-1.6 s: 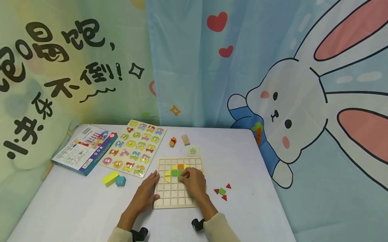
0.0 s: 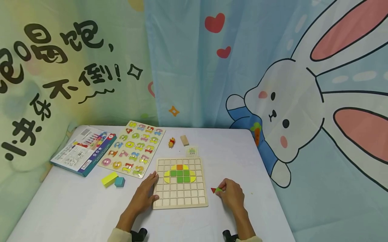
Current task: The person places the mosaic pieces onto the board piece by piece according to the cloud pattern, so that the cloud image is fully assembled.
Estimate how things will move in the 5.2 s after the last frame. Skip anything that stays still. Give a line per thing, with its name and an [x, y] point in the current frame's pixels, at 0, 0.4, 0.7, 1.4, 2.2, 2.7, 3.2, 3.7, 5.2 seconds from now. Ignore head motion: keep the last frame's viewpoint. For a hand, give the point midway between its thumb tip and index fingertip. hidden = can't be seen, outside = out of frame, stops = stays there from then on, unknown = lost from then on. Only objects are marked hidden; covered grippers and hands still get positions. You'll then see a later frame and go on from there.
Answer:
green square tile: [219, 190] [203, 183] [184, 179] [173, 180] stops
red triangle tile: [213, 190] [213, 190] [213, 190] [213, 190] [213, 188] [208, 184] [188, 184] [174, 186] [173, 188]
right hand: [222, 188] [208, 179] [189, 177] [180, 178] [217, 187] [210, 183] [192, 184] [179, 183] [185, 184]

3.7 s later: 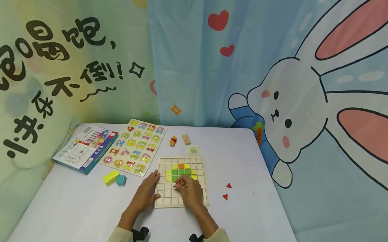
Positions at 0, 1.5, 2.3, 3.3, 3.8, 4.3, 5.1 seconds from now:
red triangle tile: [229, 186] [229, 186] [230, 184] [199, 186] [182, 185] stops
right hand: [181, 182] [187, 183] [231, 181] [203, 183] [185, 182] [187, 184] [230, 194]

